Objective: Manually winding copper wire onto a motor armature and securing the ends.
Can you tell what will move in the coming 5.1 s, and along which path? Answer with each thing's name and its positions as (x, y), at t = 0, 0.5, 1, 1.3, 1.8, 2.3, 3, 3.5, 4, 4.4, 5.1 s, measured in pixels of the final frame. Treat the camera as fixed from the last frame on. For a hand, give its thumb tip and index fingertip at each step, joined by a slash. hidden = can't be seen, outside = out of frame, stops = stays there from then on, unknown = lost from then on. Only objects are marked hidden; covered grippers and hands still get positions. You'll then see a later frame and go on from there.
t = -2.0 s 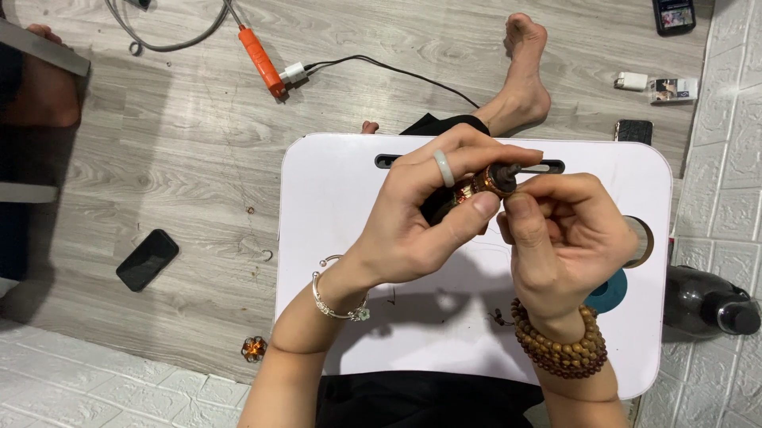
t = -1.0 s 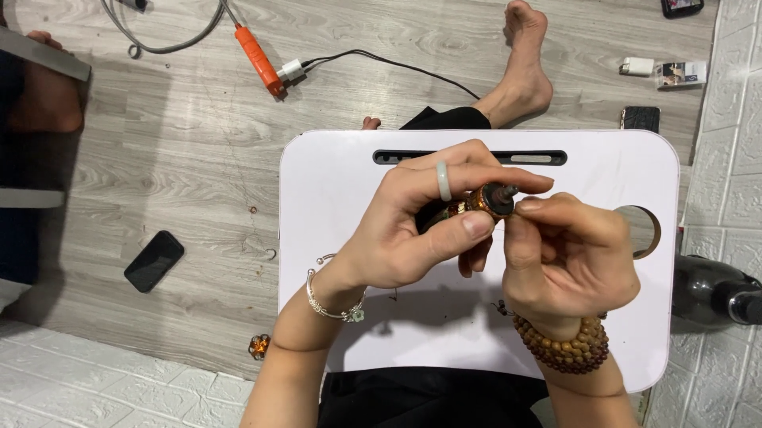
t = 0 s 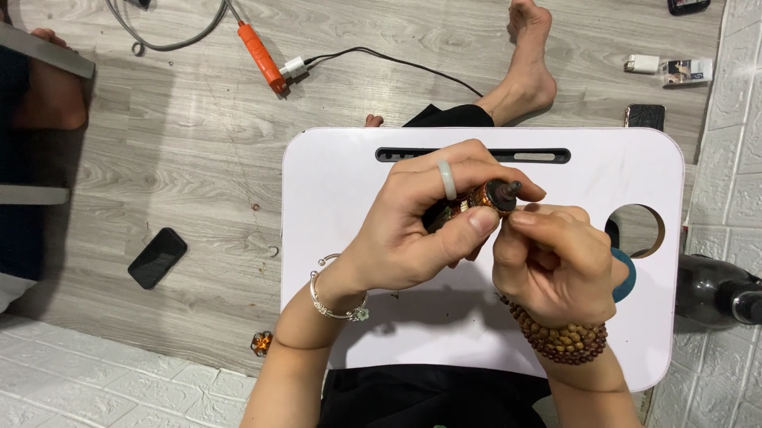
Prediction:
copper-wound motor armature: (473, 206) (469, 208) (463, 198) (456, 191) (454, 189) (440, 185) (443, 202) (435, 195) (431, 191) (430, 195) (424, 208)
thin copper wire strand: (510, 216) (514, 211) (517, 195) (527, 181) (539, 178) (543, 174) (560, 177) (563, 175) (571, 168) (574, 168) (580, 167)
left hand: (492, 221)/(528, 192) (489, 226)/(531, 195) (478, 214)/(508, 178) (497, 213)/(495, 158) (484, 205)/(494, 156) (481, 202)/(494, 154) (476, 223)/(500, 168) (473, 218)/(490, 155) (466, 211)/(481, 143) (436, 208)/(482, 149) (467, 229)/(484, 171)
right hand: (504, 219)/(522, 215) (528, 213)/(539, 208) (532, 201)/(544, 192) (552, 181)/(565, 177) (569, 178)/(579, 172) (587, 172)/(596, 171) (613, 164)/(618, 165) (634, 162)/(633, 165) (644, 157)/(644, 166) (649, 151)/(652, 159) (670, 143)/(666, 150)

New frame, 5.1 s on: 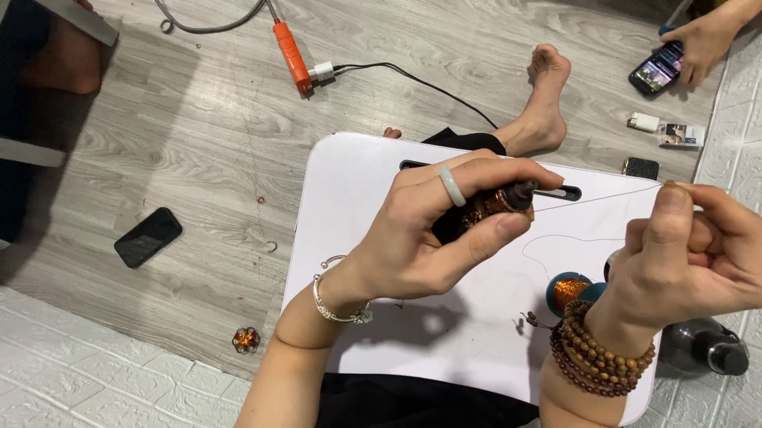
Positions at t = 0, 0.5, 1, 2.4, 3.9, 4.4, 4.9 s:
copper-wound motor armature: (482, 209) (504, 210) (521, 218) (498, 226) (506, 240) (510, 240) (508, 224)
thin copper wire strand: (605, 197) (545, 227) (577, 225) (559, 229) (618, 240) (633, 241) (605, 225)
left hand: (522, 234)/(548, 181) (534, 227)/(563, 178) (541, 234)/(571, 191) (540, 254)/(565, 194) (510, 257)/(564, 217) (521, 251)/(563, 224) (521, 244)/(563, 193)
right hand: (693, 186)/(688, 192) (544, 231)/(576, 200) (599, 228)/(614, 228) (580, 233)/(594, 228) (733, 241)/(740, 242) (736, 235)/(743, 231) (592, 267)/(625, 221)

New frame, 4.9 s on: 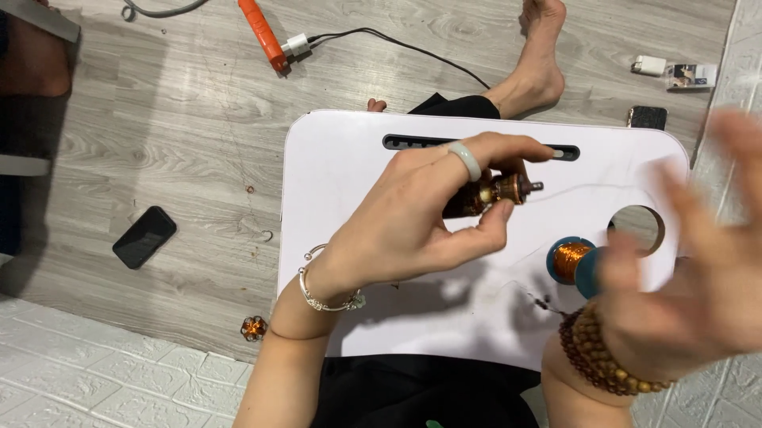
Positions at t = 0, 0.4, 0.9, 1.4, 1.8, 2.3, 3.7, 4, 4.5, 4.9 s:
copper-wound motor armature: (485, 195) (453, 211) (436, 242) (436, 238) (437, 231) (437, 234) (377, 283) (368, 280) (358, 276) (384, 298)
thin copper wire strand: (589, 187) (497, 227) (467, 246) (466, 245) (472, 240) (477, 234) (521, 207) (546, 195) (467, 212) (427, 306)
left hand: (501, 215)/(541, 156) (472, 222)/(488, 172) (444, 242)/(461, 216) (444, 248)/(454, 249) (447, 240)/(450, 238) (448, 243)/(448, 232) (389, 290)/(386, 268) (381, 287)/(379, 264) (375, 283)/(376, 260) (403, 310)/(404, 282)
right hand: (580, 233)/(613, 180) (484, 229)/(487, 200) (460, 249)/(459, 231) (462, 245)/(464, 230) (474, 244)/(477, 224) (487, 232)/(488, 233) (633, 154)/(636, 162) (716, 134)/(713, 140) (616, 252)/(668, 210) (433, 306)/(436, 289)

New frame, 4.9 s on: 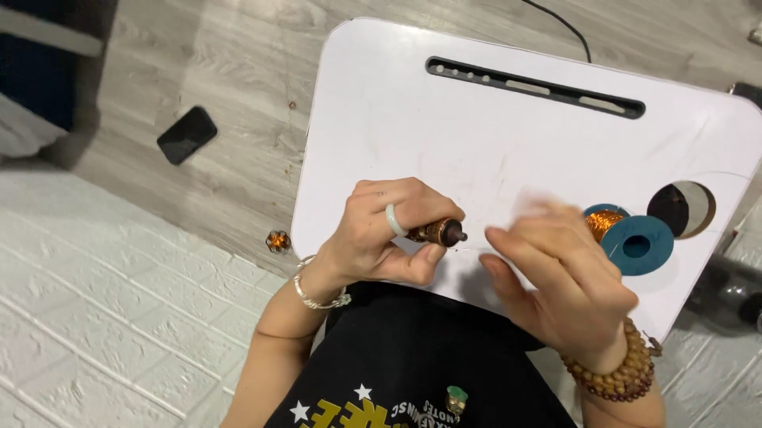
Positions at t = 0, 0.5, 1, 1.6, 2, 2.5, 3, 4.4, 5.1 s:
copper-wound motor armature: (431, 232) (442, 241) (462, 206) (482, 192) (487, 190) (484, 192) (491, 197) (482, 185) (482, 195)
thin copper wire strand: (475, 248) (465, 271) (489, 228) (507, 211) (516, 209) (522, 208) (536, 204) (499, 206) (513, 210)
left hand: (447, 248)/(456, 220) (457, 258)/(472, 232) (478, 220)/(496, 201) (495, 204)/(514, 189) (506, 202)/(517, 198) (502, 201)/(510, 202) (508, 209)/(519, 200) (502, 201)/(510, 175) (494, 212)/(507, 199)
right hand: (477, 251)/(487, 234) (476, 276)/(474, 272) (499, 233)/(512, 227) (517, 217)/(522, 216) (522, 213)/(531, 212) (532, 208)/(541, 209) (544, 207)/(557, 201) (502, 212)/(514, 207) (511, 211)/(521, 204)

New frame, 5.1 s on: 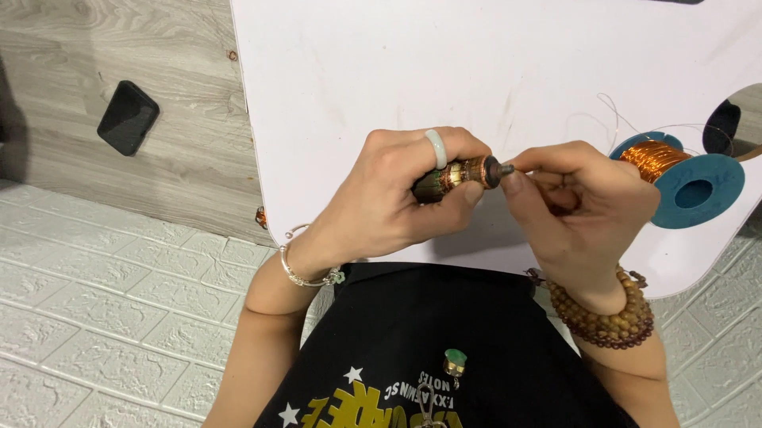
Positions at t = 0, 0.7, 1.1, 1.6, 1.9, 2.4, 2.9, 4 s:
copper-wound motor armature: (455, 177) (470, 172) (472, 145) (469, 155) (472, 160) (470, 164) (471, 185) (471, 189)
thin copper wire strand: (506, 174) (503, 160) (508, 157) (503, 166) (507, 170) (505, 179) (502, 188) (491, 194)
left hand: (475, 195)/(488, 176) (485, 174)/(467, 157) (489, 142)/(482, 113) (493, 169)/(497, 128) (499, 177)/(505, 142) (484, 171)/(505, 176) (475, 170)/(500, 189) (477, 170)/(498, 195)
right hand: (504, 174)/(514, 164) (505, 162)/(514, 162) (514, 164)/(526, 166) (510, 170)/(521, 168) (513, 171)/(527, 167) (511, 180)/(526, 174) (507, 187)/(524, 182) (491, 208)/(499, 193)

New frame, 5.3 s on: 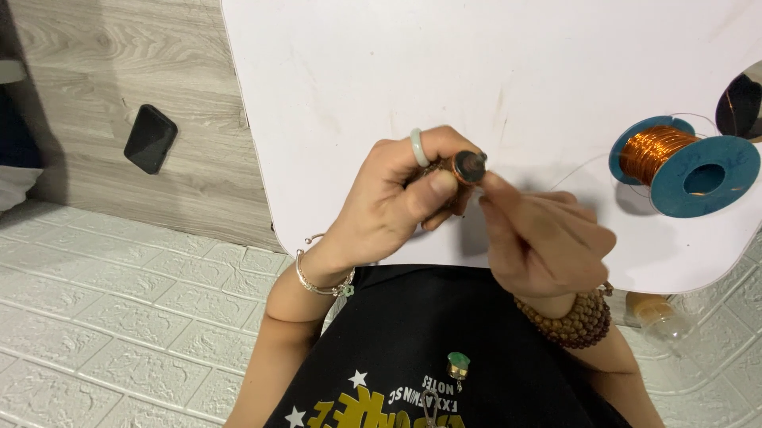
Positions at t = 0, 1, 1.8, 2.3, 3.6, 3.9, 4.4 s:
left hand: (458, 180)/(480, 182) (455, 198)/(479, 188) (461, 202)/(482, 193) (457, 196)/(478, 188) (459, 179)/(475, 169) (465, 179)/(473, 161) (472, 179)/(475, 160)
right hand: (486, 194)/(491, 182) (486, 210)/(496, 200) (501, 208)/(504, 202) (504, 205)/(506, 195) (480, 193)/(488, 162) (473, 188)/(473, 181) (491, 181)/(495, 181)

